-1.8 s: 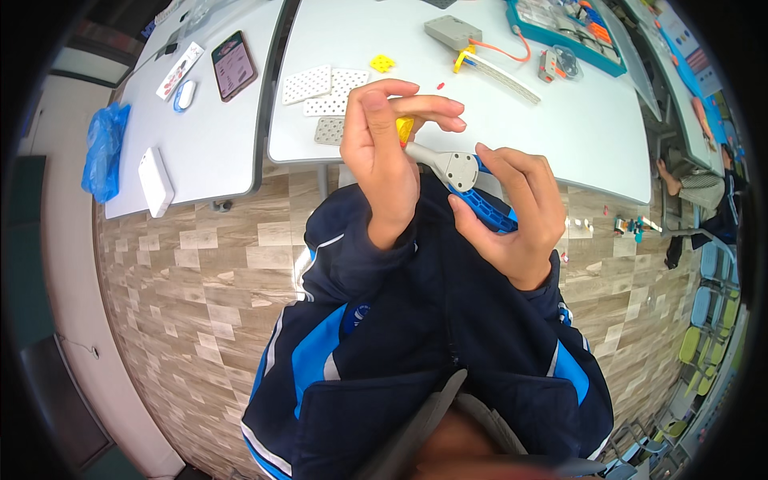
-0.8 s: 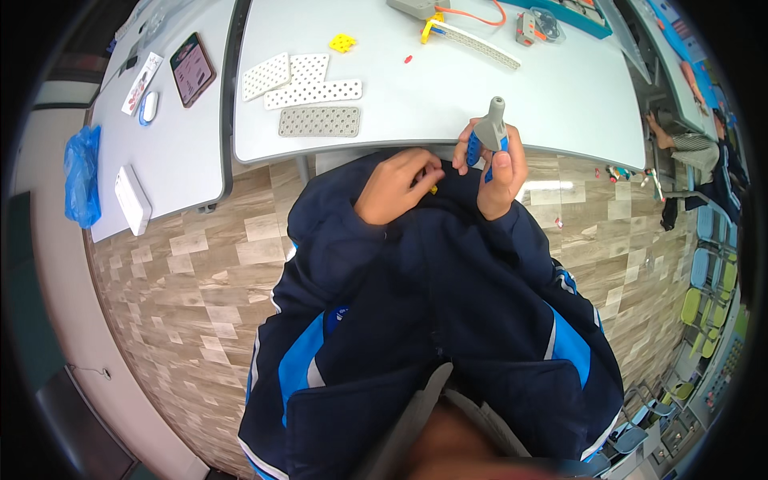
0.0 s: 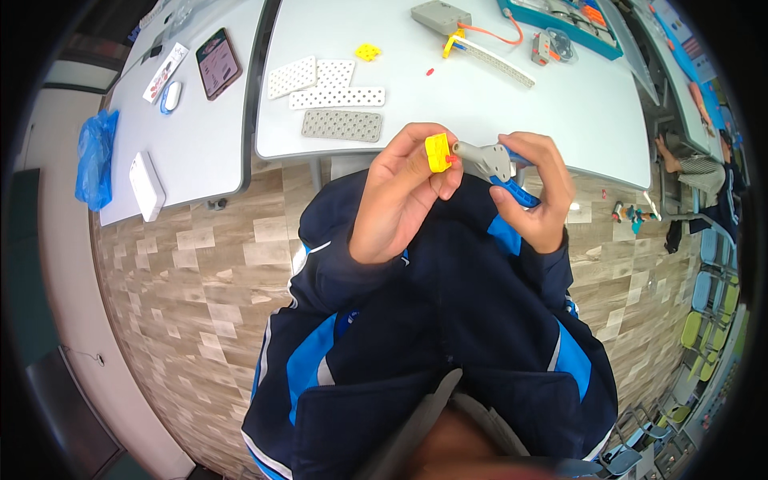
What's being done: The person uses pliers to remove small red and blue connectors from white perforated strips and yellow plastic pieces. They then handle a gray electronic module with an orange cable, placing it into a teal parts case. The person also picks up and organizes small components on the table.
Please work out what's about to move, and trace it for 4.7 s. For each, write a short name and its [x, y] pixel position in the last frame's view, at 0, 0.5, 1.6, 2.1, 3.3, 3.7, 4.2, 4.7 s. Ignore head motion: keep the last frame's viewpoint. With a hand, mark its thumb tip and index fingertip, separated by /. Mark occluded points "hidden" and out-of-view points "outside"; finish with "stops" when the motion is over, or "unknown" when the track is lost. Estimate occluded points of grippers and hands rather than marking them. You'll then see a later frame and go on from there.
gray pliers with blue handles: [496, 163] [504, 181] [487, 128] [477, 138] [537, 135] [537, 161] [560, 166] [549, 187]
yellow plastic piece: [437, 152] [447, 165] [345, 70] [347, 49] stops
yellow plastic piece: [450, 44] [450, 44] [450, 44] [450, 44] [465, 59] [467, 93] [476, 97] [468, 101]
white perforated strip: [497, 62] [497, 62] [497, 62] [497, 62] hidden [504, 138] [517, 137] [530, 162]
blue connector pin: [460, 48] [460, 48] [460, 48] [460, 48] [476, 65] [476, 107] [487, 107] [485, 110]
red connector pin: [450, 158] hidden [457, 90] [445, 98] hidden [425, 67] stops
left hand: [431, 153]/[446, 133] [438, 157]/[446, 149] [337, 62]/[340, 54] [433, 101]/[435, 95] [461, 71]/[462, 48] [450, 100]/[460, 84] [453, 103]/[466, 90] [467, 116]/[459, 85]
right hand: [493, 187]/[506, 142] [509, 201]/[524, 154] [506, 117]/[489, 156] [497, 125]/[478, 168] [539, 132]/[542, 110] [505, 150]/[518, 149] [518, 157]/[531, 154] [516, 165]/[535, 160]

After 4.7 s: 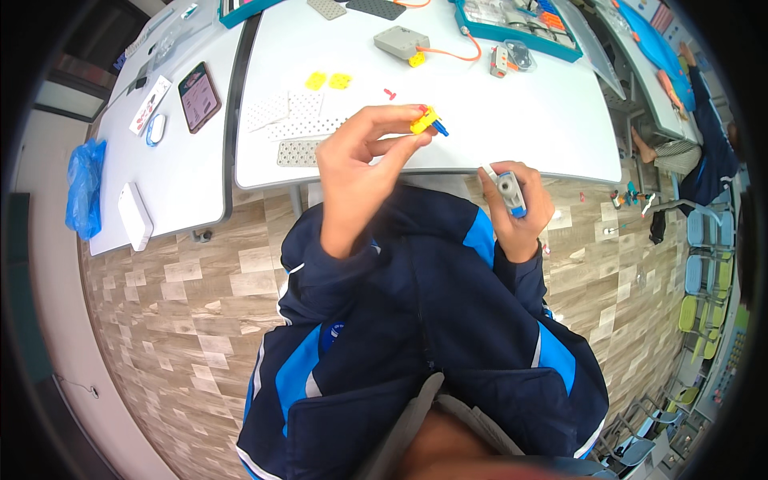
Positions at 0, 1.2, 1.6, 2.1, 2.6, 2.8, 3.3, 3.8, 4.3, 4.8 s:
gray pliers with blue handles: [511, 193] [509, 231] [594, 127] [508, 90] [442, 176] [443, 175] [450, 196] [396, 192] [432, 170] [452, 159]
yellow plastic piece: [424, 121] [459, 217] [440, 226] [438, 176] [390, 142] [392, 143] [251, 120] [310, 117] [353, 64] [395, 59]
white perforated strip: [490, 172] [478, 208] [555, 141] [483, 116] [488, 121] stops
blue connector pin: [439, 127] hidden [457, 218] [440, 159] [379, 128] [382, 129] [350, 117] [320, 108] [344, 112] [374, 119]
red connector pin: [426, 109] [460, 218] [446, 199] [432, 181] [399, 152] [402, 153] [416, 155] hidden hidden hidden
left hand: [423, 135]/[414, 107] [468, 216]/[474, 246] [440, 230]/[448, 235] [437, 188]/[448, 187] [377, 158]/[373, 137] [381, 155]/[379, 136] [261, 133]/[265, 131] [304, 120]/[328, 109] [351, 66]/[375, 68] [396, 59]/[403, 71]
right hand: [478, 176]/[494, 169] [454, 215]/[480, 186] [550, 115]/[550, 120] [482, 104]/[508, 95] [433, 200]/[459, 171] [439, 196]/[461, 170] [453, 193]/[446, 236] [390, 209]/[419, 203] [426, 187]/[446, 168] [449, 177]/[464, 161]

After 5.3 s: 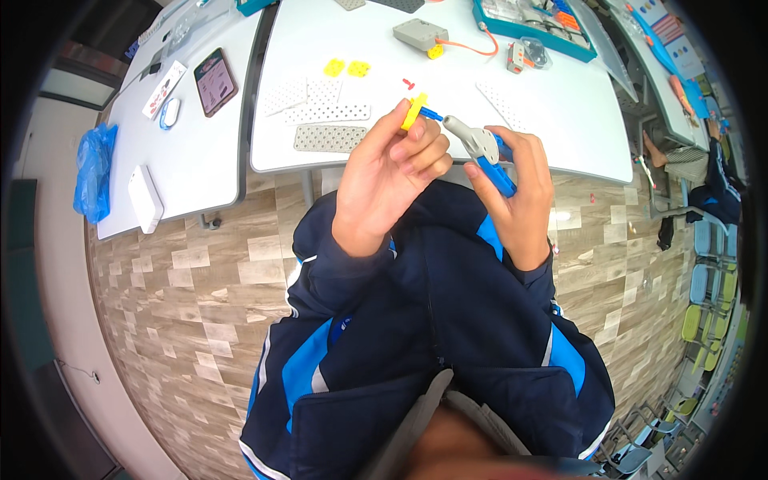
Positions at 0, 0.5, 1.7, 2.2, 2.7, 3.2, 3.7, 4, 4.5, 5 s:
gray pliers with blue handles: [481, 145] [465, 169] [461, 158] [450, 153] [547, 94] [525, 38] [455, 124] [418, 173] [403, 170] [407, 203]
yellow plastic piece: [413, 112] [406, 129] [355, 92] stops
blue connector pin: [430, 114] [421, 137] [429, 113] [387, 73] [405, 86] stops
small gray block with orange shaft: [516, 56] [516, 56] [516, 56] [516, 56] [516, 56] [516, 53] [415, 142] [324, 146] [333, 148] [245, 153]
red connector pin: hidden hidden hidden hidden hidden hidden hidden [350, 152] [347, 155] [357, 179]
red connector pin: hidden hidden hidden hidden hidden hidden [422, 129] [317, 132] [341, 139] [238, 144]
left hand: [393, 101]/[401, 138] [386, 114]/[390, 154] [414, 112]/[415, 109] [389, 81]/[378, 84] [403, 110]/[394, 88] [420, 96]/[415, 80] [372, 108]/[426, 103] [254, 145]/[322, 114] [300, 133]/[337, 124] [187, 137]/[240, 123]
right hand: [466, 166]/[491, 133] [452, 186]/[475, 187] [471, 158]/[454, 197] [458, 161]/[437, 185] [522, 113]/[532, 111] [511, 55]/[536, 58] [420, 170]/[421, 139] [402, 195]/[425, 161] [397, 191]/[430, 163] [421, 173]/[419, 236]

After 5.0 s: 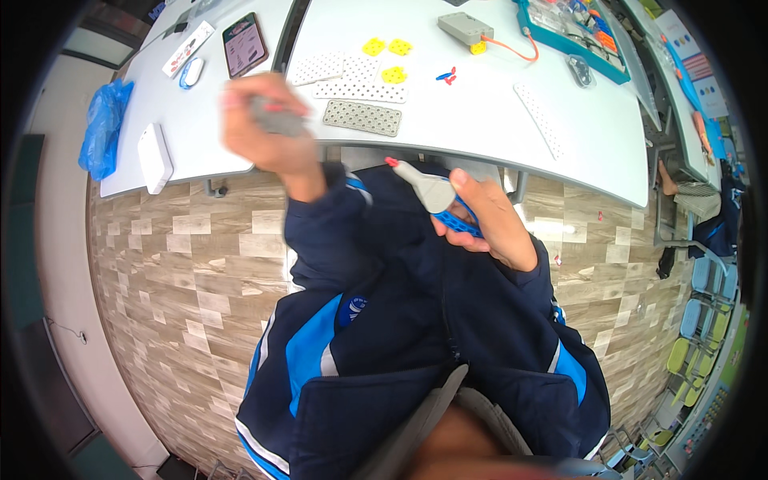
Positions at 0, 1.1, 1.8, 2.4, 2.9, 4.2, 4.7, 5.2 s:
gray pliers with blue handles: [437, 193] [496, 159] [480, 157] [478, 173] [500, 141] [600, 34] [545, 196] [518, 194]
small gray block with orange shaft: [277, 116] hidden hidden [414, 129] hidden [354, 116] stops
gray module with orange cable: [466, 29] [466, 29] [466, 29] [466, 29] [466, 29] outside [546, 118] [479, 193]
yellow plastic piece: [478, 48] [478, 48] [478, 48] [478, 48] [478, 48] [547, 37] [523, 168] [473, 240]
red connector pin: [391, 161] hidden [469, 110] stops
red connector pin: [272, 106] hidden hidden [459, 135] [451, 83] [458, 85] stops
left hand: [217, 90]/[277, 84] [450, 76]/[431, 76] [441, 109]/[447, 117] [460, 128]/[448, 124] [451, 86]/[434, 86] [442, 72]/[409, 35] [517, 187]/[520, 151] [468, 234]/[460, 228]
right hand: [456, 165]/[442, 228] [518, 161]/[481, 178] [477, 170]/[502, 153] [505, 156]/[469, 206] [516, 147]/[489, 166] [571, 33]/[557, 23] [576, 167]/[507, 122] [485, 251]/[465, 196]

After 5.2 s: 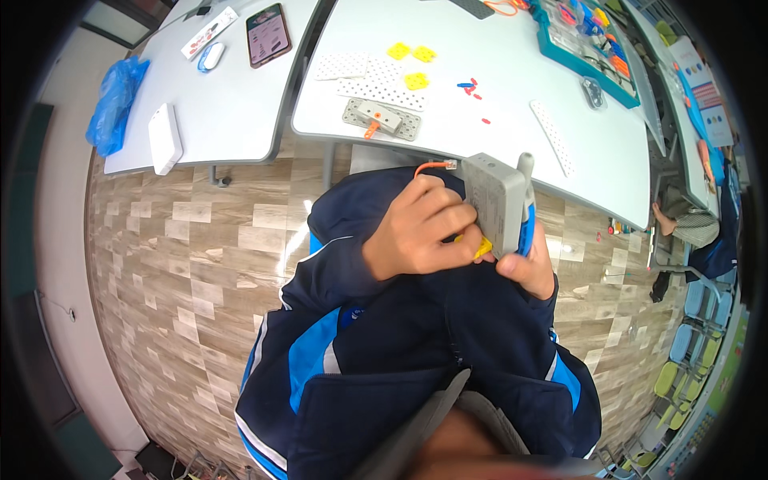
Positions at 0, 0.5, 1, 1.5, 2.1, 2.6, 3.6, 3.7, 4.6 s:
gray pliers with blue handles: [528, 206] [630, 281] [641, 170] [621, 166] [579, 93] [569, 94] stops
gray module with orange cable: [493, 202] [676, 245] [630, 163] [613, 156] [444, 132] [498, 162] [463, 84] [475, 96] [535, 145]
yellow plastic piece: [481, 247] [274, 315] [492, 58] [481, 67] stops
left hand: [478, 241]/[472, 234] [333, 322]/[332, 294] [492, 60]/[480, 52] [524, 84]/[516, 56] [347, 125]/[452, 90] [456, 185]/[482, 120] [424, 58]/[498, 68] [451, 73]/[501, 70] [517, 131]/[514, 104]
right hand: [494, 258]/[477, 205] [672, 281]/[639, 207] [612, 185]/[590, 152] [609, 176]/[571, 147] [569, 105]/[587, 101] [622, 151]/[593, 107] [484, 207]/[488, 183] [479, 212]/[482, 192] [556, 177]/[561, 175]

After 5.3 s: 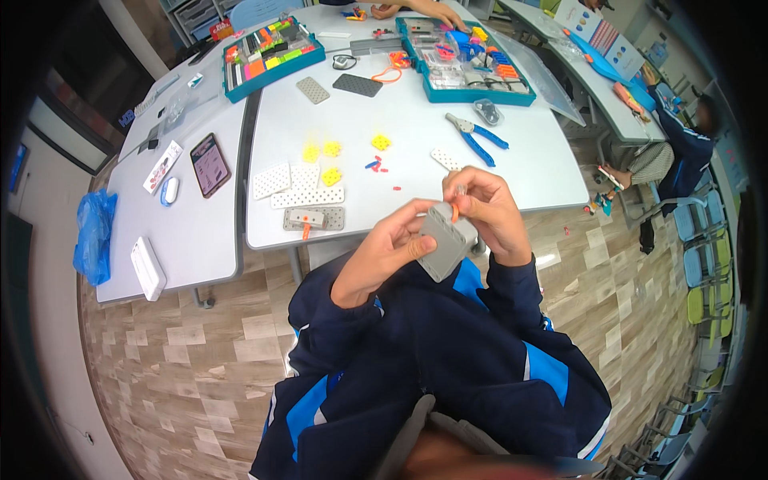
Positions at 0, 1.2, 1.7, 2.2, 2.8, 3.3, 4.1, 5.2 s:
gray module with orange cable: [445, 244] [409, 89] [428, 32] [428, 34] [428, 35] [426, 33] stops
left hand: [437, 242]/[448, 214] [386, 140]/[362, 110] [334, 161]/[323, 139] [340, 164]/[328, 144] [340, 167]/[334, 148] [343, 167]/[340, 151] [349, 169]/[349, 157] [341, 168]/[347, 166]
right hand: [452, 200]/[448, 197] [426, 65]/[416, 59] [436, 24]/[443, 27] [432, 28]/[435, 28] [437, 32]/[442, 30] [436, 33]/[436, 28] [440, 43]/[430, 26] [438, 37]/[432, 19]

